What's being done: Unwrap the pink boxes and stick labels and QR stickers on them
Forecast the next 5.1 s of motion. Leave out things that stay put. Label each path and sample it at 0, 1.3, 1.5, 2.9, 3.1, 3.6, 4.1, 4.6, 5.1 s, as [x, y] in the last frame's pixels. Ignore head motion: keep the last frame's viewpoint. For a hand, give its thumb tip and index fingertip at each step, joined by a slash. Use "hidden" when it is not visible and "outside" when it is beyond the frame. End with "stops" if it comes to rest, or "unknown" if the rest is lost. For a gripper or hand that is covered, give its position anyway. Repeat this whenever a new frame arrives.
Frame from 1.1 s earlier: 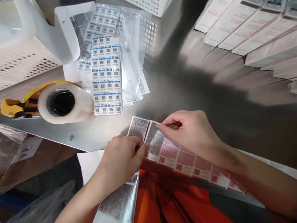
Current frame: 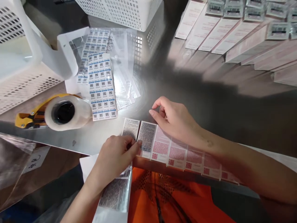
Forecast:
white label backing sheet: [111, 192] [127, 200] [131, 196] [141, 194] [142, 191] [133, 194] [112, 171] outside [116, 214]
silver text label: hidden hidden hidden [146, 177] [145, 174] [143, 178] outside [168, 151] [168, 146]
silver text label: hidden hidden hidden hidden hidden [119, 188] [86, 161] hidden hidden
left hand: [140, 141]/[133, 156] [97, 141]/[105, 163] [90, 141]/[106, 157] [141, 174]/[142, 168] [138, 169]/[139, 166] [126, 177]/[123, 161] [88, 153]/[86, 134] [155, 165]/[153, 159] [160, 155]/[151, 169]
right hand: [153, 112]/[154, 110] [137, 146]/[142, 125] [139, 188]/[141, 170] [159, 165]/[156, 175] [160, 163]/[155, 174] [158, 163]/[149, 171] outside [174, 155]/[184, 140] [173, 151]/[180, 137]

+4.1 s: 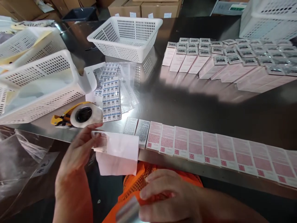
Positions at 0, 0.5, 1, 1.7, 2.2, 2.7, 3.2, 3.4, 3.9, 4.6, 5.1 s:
white label backing sheet: [117, 153] [115, 181] [120, 173] [125, 171] [123, 169] [124, 168] [124, 168] [124, 168] [125, 167] [128, 167] [129, 168]
silver text label: [129, 212] [156, 133] [157, 131] [157, 134] stops
left hand: [103, 134]/[100, 125] [147, 141]/[148, 143] [151, 137]/[146, 149] stops
right hand: outside [160, 134]/[166, 124] [161, 134]/[164, 123] [158, 121]/[160, 125] [158, 122]/[161, 126] [158, 122]/[161, 126] [158, 122]/[161, 127] [158, 122]/[161, 126] [159, 124]/[162, 126] [157, 120]/[161, 122] [155, 131]/[159, 124]

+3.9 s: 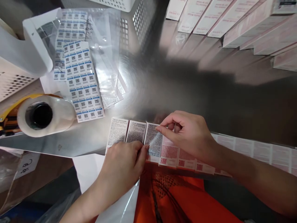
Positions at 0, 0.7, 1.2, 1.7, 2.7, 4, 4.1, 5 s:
white label backing sheet: [111, 201] [115, 201] [116, 204] [117, 211] [106, 213] [95, 201] [113, 199] [114, 209]
silver text label: [154, 141] [154, 141] [154, 140] [153, 139] [149, 142] [120, 138] stops
left hand: [144, 145]/[140, 162] [145, 145]/[140, 163] [145, 145]/[140, 162] [148, 143]/[142, 162] [108, 144]/[105, 139] [45, 148]/[67, 136] [30, 164]/[75, 136] [98, 184]/[92, 199]
right hand: [158, 126]/[163, 128] [156, 121]/[161, 122] [153, 136]/[159, 124] [151, 145]/[157, 124] [141, 154]/[153, 123] unknown

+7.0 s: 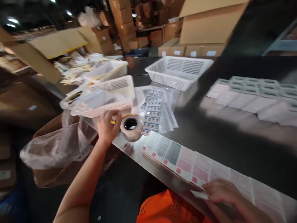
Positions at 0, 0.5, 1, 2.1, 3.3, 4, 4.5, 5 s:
silver text label: hidden [198, 176] [192, 162] [185, 160] [184, 160] stops
left hand: [118, 116]/[117, 114] [188, 174]/[182, 188] [188, 168]/[178, 181] [179, 160]/[172, 172] [177, 160]/[171, 173] [179, 157]/[173, 169] [178, 154]/[174, 169] [173, 152]/[165, 166]

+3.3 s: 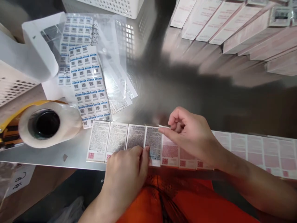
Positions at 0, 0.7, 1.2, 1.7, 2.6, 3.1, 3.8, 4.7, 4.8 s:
silver text label: [154, 144] [155, 144] [156, 143] [155, 146] [152, 150] stops
clear plastic bag of label sheets: [109, 61] [109, 61] [109, 61] [109, 61] [109, 61] [109, 61] [109, 61] [96, 65] [96, 63]
blue and white QR sticker sheet: [90, 86] [90, 86] [90, 86] [90, 86] [90, 86] [90, 86] [90, 86] [86, 106] [86, 106]
left hand: [145, 148]/[141, 165] [147, 146]/[141, 167] [144, 144]/[141, 169] [137, 147]/[131, 165] outside [100, 173]/[84, 162] [134, 100]/[140, 93] [100, 47]/[86, 48] [96, 39]/[81, 40]
right hand: [161, 128]/[168, 126] [161, 139]/[155, 135] [161, 162]/[159, 159] [161, 167]/[159, 161] [164, 172]/[154, 167] [158, 177]/[149, 164] [210, 194]/[199, 186] unknown

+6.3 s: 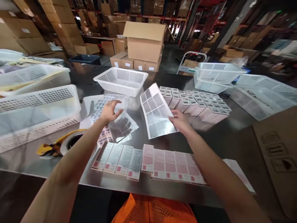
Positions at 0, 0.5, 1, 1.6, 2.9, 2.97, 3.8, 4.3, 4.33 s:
full sheet of silver labels: [157, 111] [177, 128] [145, 168] [136, 177] [133, 172] [133, 172] [132, 171] [128, 171] [127, 171]
clear plastic bag of label sheets: [117, 118] [127, 117] stops
left hand: [120, 108]/[120, 104] [149, 103]/[146, 104] [133, 163]/[131, 154] [128, 166]/[123, 168] [125, 170]/[121, 169] [125, 170]/[120, 170] [124, 169]/[121, 169] [121, 161]/[116, 164] [119, 159]/[115, 163]
right hand: [167, 115]/[169, 112] [184, 156]/[188, 139] [181, 163]/[191, 146] [156, 163]/[154, 159] [141, 165]/[145, 165] [141, 165]/[145, 163] [143, 162]/[144, 158] [140, 167]/[137, 169] [140, 168]/[135, 171]

